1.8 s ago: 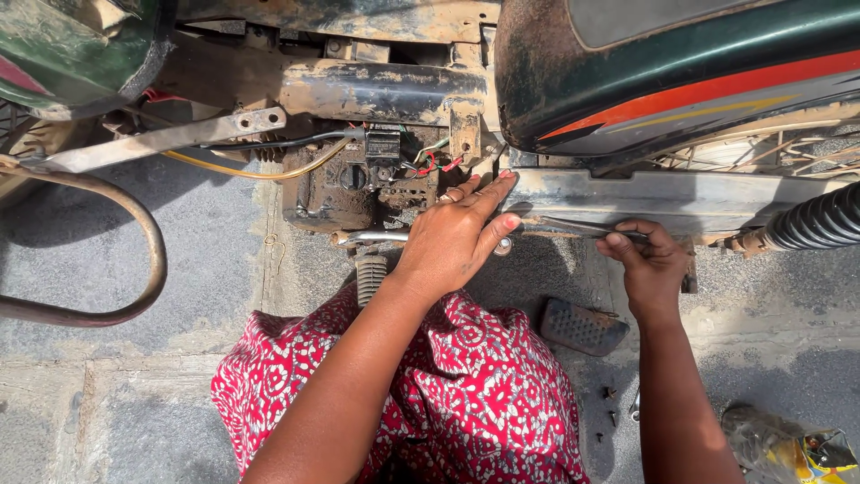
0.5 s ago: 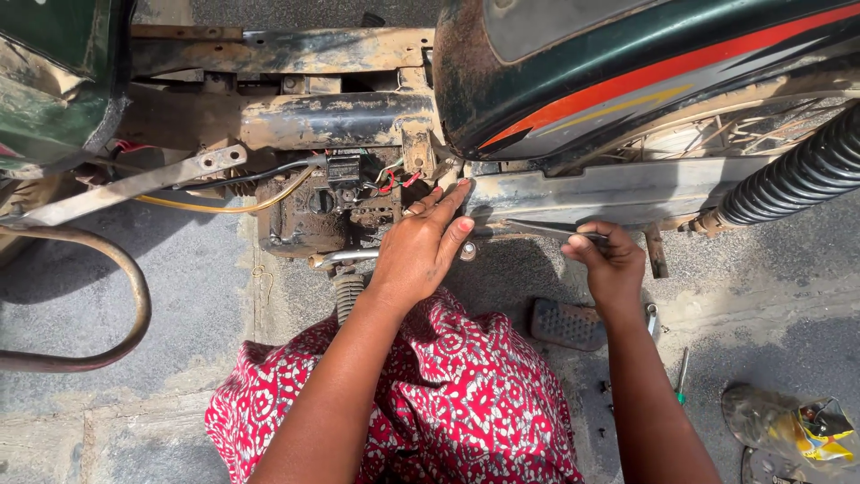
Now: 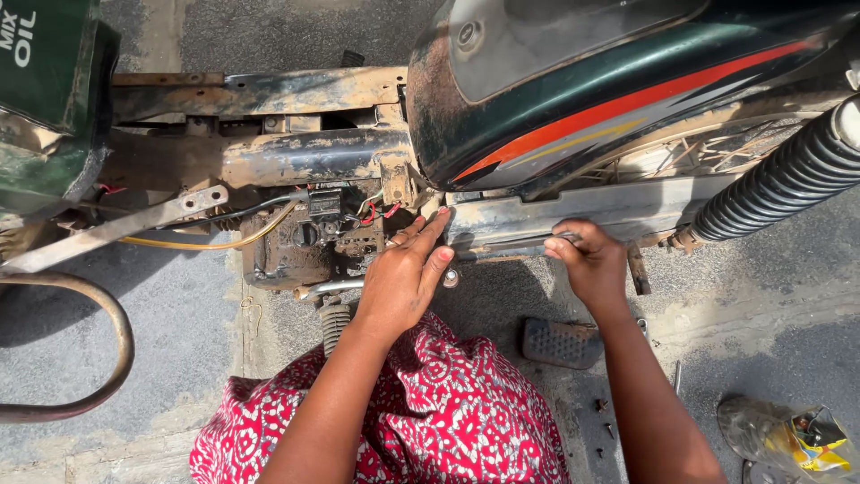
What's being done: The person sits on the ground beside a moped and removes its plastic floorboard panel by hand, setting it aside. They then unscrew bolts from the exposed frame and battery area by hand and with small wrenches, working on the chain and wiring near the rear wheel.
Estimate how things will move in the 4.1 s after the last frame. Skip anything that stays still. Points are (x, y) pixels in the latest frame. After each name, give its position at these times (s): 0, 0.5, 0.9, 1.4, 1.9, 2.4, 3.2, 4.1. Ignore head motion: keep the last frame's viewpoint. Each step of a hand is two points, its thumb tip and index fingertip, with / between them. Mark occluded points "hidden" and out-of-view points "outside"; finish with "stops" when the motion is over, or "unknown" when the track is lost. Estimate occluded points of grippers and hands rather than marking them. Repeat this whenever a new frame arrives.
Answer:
flat dark open-end wrench: (524, 243) (527, 247) (530, 250) (523, 241) (541, 264) (557, 285) hidden hidden
right hand: (551, 241)/(555, 229) (531, 271)/(515, 252) (555, 258)/(560, 247) (543, 239)/(551, 229) (501, 255)/(492, 246) (595, 260)/(587, 270) (483, 248)/(492, 251) (488, 251)/(498, 253)

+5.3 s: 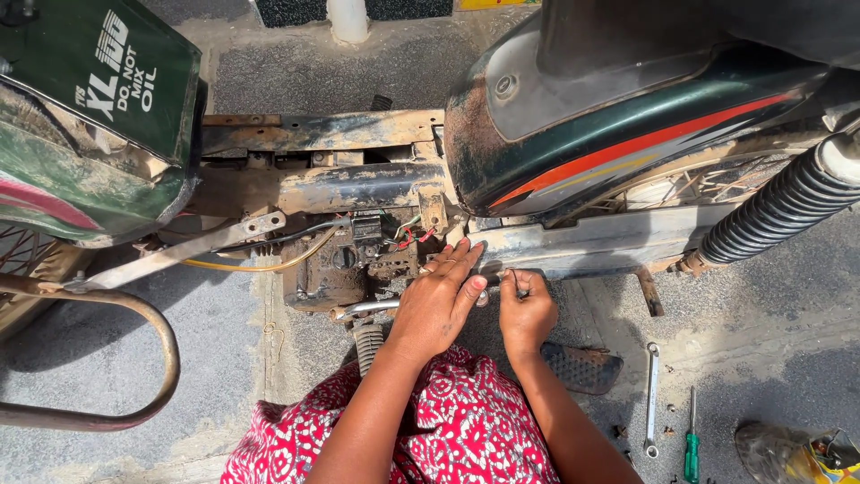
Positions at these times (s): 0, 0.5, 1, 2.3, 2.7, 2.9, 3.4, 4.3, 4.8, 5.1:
left hand: (482, 277)/(477, 244) (483, 278)/(477, 246) (483, 278)/(477, 246) (483, 278)/(477, 248) (482, 278)/(477, 248) (483, 278)/(477, 248) (483, 278)/(477, 250) (475, 289)/(475, 260) (489, 308)/(478, 280) (498, 315)/(485, 288)
right hand: (508, 274)/(515, 275) (506, 273)/(514, 276) (511, 274)/(516, 278) (505, 277)/(513, 279) (508, 277)/(517, 276) (507, 276)/(514, 278) (509, 275)/(518, 277) (600, 427)/(609, 425) outside (620, 475)/(626, 469)

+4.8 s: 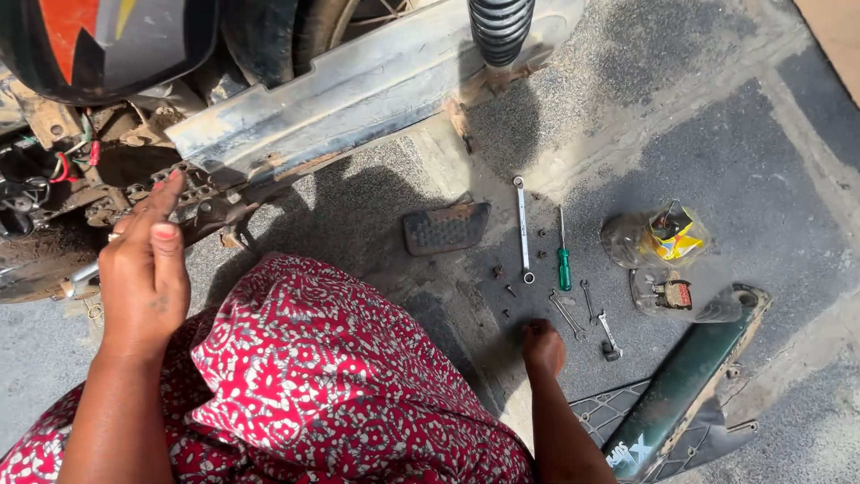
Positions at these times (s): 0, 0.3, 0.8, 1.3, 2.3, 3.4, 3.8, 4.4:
flat dark open-end wrench: hidden hidden (530, 378) (512, 356) (467, 302) (328, 216) (307, 197) (300, 174)
left hand: (173, 215)/(179, 180) (183, 220)/(189, 188) (125, 207)/(148, 176) (161, 168)/(121, 137) (274, 227)/(276, 222) (266, 231)/(231, 192) (252, 237)/(227, 206) (248, 245)/(227, 213)
right hand: (526, 328)/(535, 325) (517, 316)/(524, 308) (531, 322)/(540, 321) (529, 347)/(543, 347) (471, 275)/(478, 262) (327, 227)/(328, 207) (313, 204)/(319, 196) (309, 177)/(322, 170)

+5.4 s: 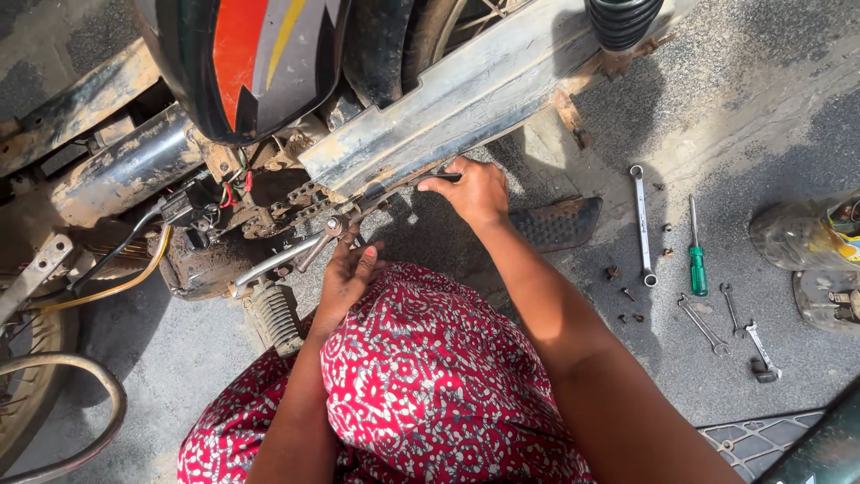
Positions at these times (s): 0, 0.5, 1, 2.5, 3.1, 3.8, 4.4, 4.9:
flat dark open-end wrench: (427, 176) (423, 182) (421, 187) (431, 242) (434, 211) (410, 181) (406, 181) (419, 176)
left hand: (370, 250)/(353, 227) (365, 248)/(352, 226) (371, 246)/(359, 223) (375, 249)/(368, 227) (396, 256)/(403, 253) (374, 247)/(371, 230) stops
right hand: (419, 186)/(451, 173) (425, 193)/(458, 184) (434, 194)/(439, 184) (439, 240)/(442, 238) (436, 215)/(429, 216) (419, 182)/(427, 175) (411, 186)/(421, 179) (417, 183)/(436, 174)

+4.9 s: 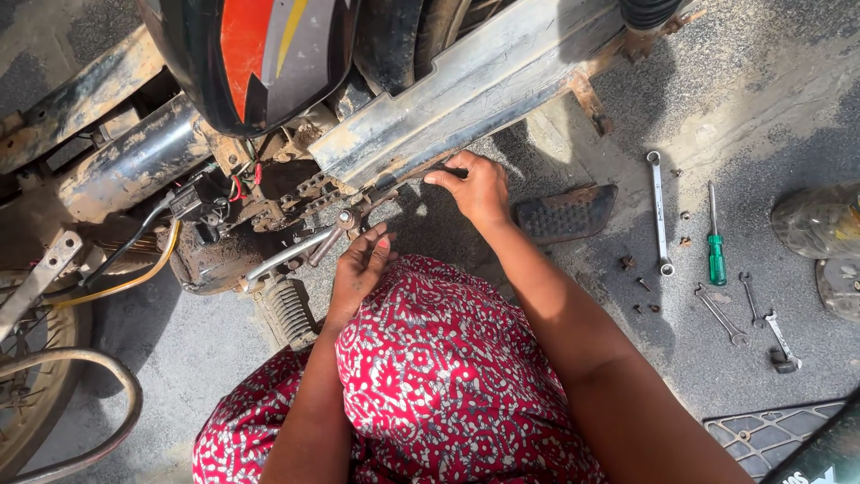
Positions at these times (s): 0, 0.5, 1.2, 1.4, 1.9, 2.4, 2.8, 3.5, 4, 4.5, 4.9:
flat dark open-end wrench: (430, 169) (427, 170) (432, 184) (430, 178) (430, 173) (436, 167) (428, 177) (391, 251) (380, 237) (396, 252) (394, 253)
left hand: (385, 243)/(385, 228) (381, 246)/(382, 230) (381, 249)/(380, 235) (381, 249)/(381, 234) (381, 249)/(382, 234) (377, 250)/(379, 236) (367, 256)/(368, 242) (372, 251)/(371, 241) (371, 248)/(376, 257) stops
right hand: (428, 177)/(447, 168) (428, 178)/(462, 167) (435, 189)/(459, 183) (435, 185)/(458, 177) (430, 181)/(452, 172) (433, 175)/(472, 159) (436, 184)/(474, 175) (403, 256)/(419, 250) (419, 169)/(412, 180) (416, 171)/(416, 173) (417, 171)/(419, 173)

